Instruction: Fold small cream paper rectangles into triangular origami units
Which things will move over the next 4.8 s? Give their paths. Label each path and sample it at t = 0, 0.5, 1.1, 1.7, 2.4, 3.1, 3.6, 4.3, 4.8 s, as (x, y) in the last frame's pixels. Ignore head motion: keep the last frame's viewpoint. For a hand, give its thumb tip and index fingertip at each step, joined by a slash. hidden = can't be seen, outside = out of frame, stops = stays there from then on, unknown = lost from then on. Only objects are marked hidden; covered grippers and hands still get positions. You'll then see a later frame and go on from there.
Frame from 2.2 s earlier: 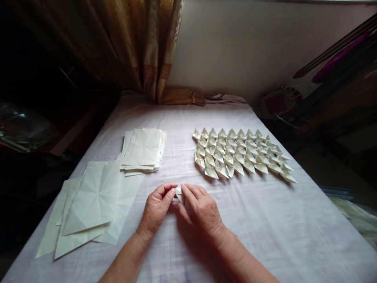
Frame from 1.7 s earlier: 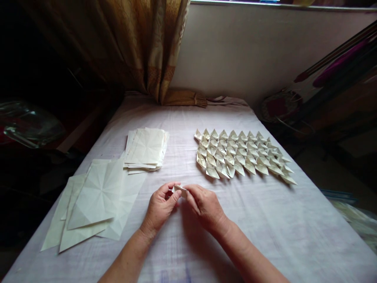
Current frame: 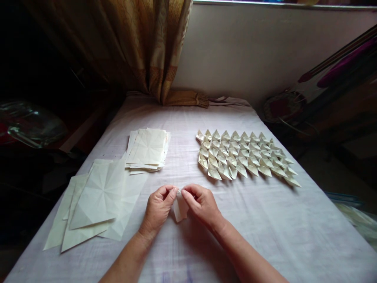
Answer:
small folded cream paper: (180, 205) (180, 205) (176, 209) (179, 194) (179, 189) (180, 189) (180, 189) (180, 190) (183, 200)
left hand: (179, 189)/(179, 193) (180, 191)/(180, 191) (179, 190)/(176, 193) (184, 193)/(181, 193) (182, 201)/(185, 192) (184, 202)/(184, 190) (184, 202)/(186, 196) (183, 207)/(187, 194) (174, 212)/(186, 194)
right hand: (183, 191)/(181, 197) (180, 192)/(183, 198) (179, 192)/(180, 199) (183, 182)/(180, 187) (183, 201)/(180, 198) (184, 203)/(178, 201) (183, 203)/(179, 202) (185, 202)/(186, 197) (193, 192)/(189, 194)

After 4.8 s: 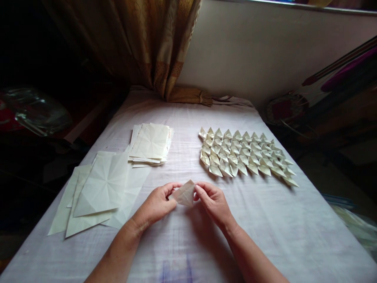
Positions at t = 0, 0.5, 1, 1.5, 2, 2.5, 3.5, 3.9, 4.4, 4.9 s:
small folded cream paper: (184, 193) (185, 188) (184, 191) (184, 192) (184, 192) (183, 196) (190, 193) (189, 184) (184, 181) (184, 184)
left hand: (176, 205)/(188, 188) (177, 187)/(174, 172) (172, 188)/(181, 178) (175, 192)/(178, 189) (176, 189)/(175, 188) (176, 193)/(176, 195) (178, 191)/(178, 185) (179, 185)/(177, 183) (176, 184)/(174, 184) (175, 187)/(176, 185)
right hand: (195, 186)/(191, 188) (195, 185)/(197, 180) (198, 187)/(195, 188) (195, 189)/(192, 188) (193, 189)/(193, 188) (193, 193)/(192, 194) (203, 193)/(198, 189) (199, 185)/(197, 187) (195, 185)/(193, 186) (195, 188)/(191, 187)

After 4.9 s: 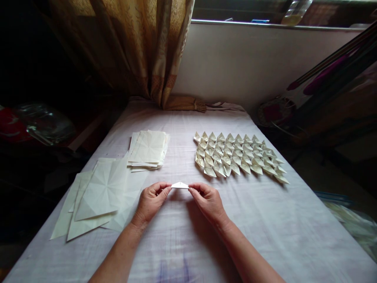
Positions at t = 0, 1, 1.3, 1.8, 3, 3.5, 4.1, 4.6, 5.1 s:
small folded cream paper: (180, 186) (179, 190) (180, 191) (178, 192) (179, 196) (180, 197) (180, 196) (178, 200) (178, 202)
left hand: (172, 188)/(173, 187) (174, 193)/(172, 195) (174, 194)/(171, 199) (172, 194)/(176, 196) (180, 197)/(180, 197) (185, 204)/(180, 191) (182, 200)/(182, 195) (182, 202)/(182, 200) (182, 202)/(181, 203)
right hand: (190, 189)/(187, 189) (187, 188)/(186, 192) (186, 191)/(186, 194) (188, 195)/(182, 192) (190, 191)/(187, 184) (187, 191)/(184, 192) (186, 194)/(183, 191) (182, 196)/(184, 199) (184, 195)/(185, 200)

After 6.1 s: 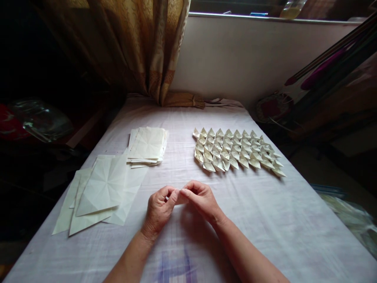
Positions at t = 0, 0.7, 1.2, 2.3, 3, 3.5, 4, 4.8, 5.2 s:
small folded cream paper: (180, 197) (180, 198) (180, 197) (181, 188) (182, 187) (181, 189) (183, 202) (184, 223) (185, 212)
left hand: (178, 191)/(180, 198) (180, 192)/(181, 194) (178, 188)/(177, 195) (177, 200)/(181, 189) (179, 190)/(179, 190) (179, 190)/(179, 183) (188, 207)/(186, 201) (187, 212)/(184, 217) (193, 219)/(186, 204)
right hand: (180, 190)/(185, 195) (183, 187)/(187, 196) (183, 190)/(184, 197) (183, 181)/(182, 183) (185, 197)/(183, 184) (187, 206)/(182, 193) (192, 207)/(186, 207) (189, 213)/(187, 218) (192, 207)/(189, 210)

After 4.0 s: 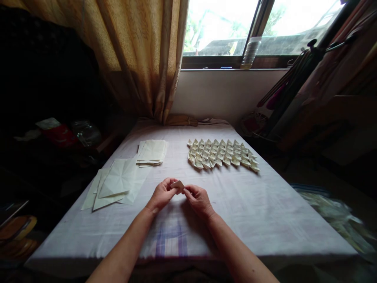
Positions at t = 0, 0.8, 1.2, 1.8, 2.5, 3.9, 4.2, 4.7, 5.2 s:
small folded cream paper: (177, 186) (177, 198) (178, 191) (179, 189) (181, 190) (175, 180) (179, 181) (179, 181) (178, 184)
left hand: (180, 187)/(180, 185) (179, 187)/(177, 194) (183, 191)/(180, 187) (174, 191)/(180, 191) (179, 189)/(179, 188) (173, 190)/(177, 181) (172, 191)/(178, 182) (173, 189)/(178, 182) (175, 190)/(180, 188)
right hand: (184, 189)/(180, 191) (181, 192)/(180, 198) (183, 187)/(182, 192) (184, 186)/(180, 195) (183, 187)/(181, 192) (176, 186)/(174, 178) (181, 188)/(182, 175) (184, 194)/(183, 181) (182, 192)/(180, 187)

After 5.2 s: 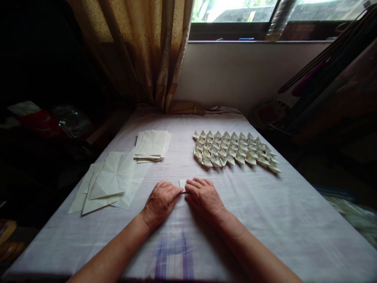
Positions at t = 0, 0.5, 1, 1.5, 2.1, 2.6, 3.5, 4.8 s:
small folded cream paper: (183, 186) (187, 185) (190, 185) (189, 187) (189, 187) (188, 189) (191, 188) (185, 196)
left hand: (179, 194)/(184, 191) (185, 190)/(186, 187) (186, 187)/(185, 189) (183, 184)/(182, 187) (180, 184)/(183, 183) (183, 184)/(189, 180) (190, 182)/(190, 181) (179, 198)/(180, 199)
right hand: (187, 195)/(184, 189) (191, 190)/(189, 189) (196, 187)/(195, 190) (196, 184)/(198, 187) (196, 182)/(197, 183) (192, 181)/(196, 181) (205, 182)/(201, 181) (190, 200)/(187, 201)

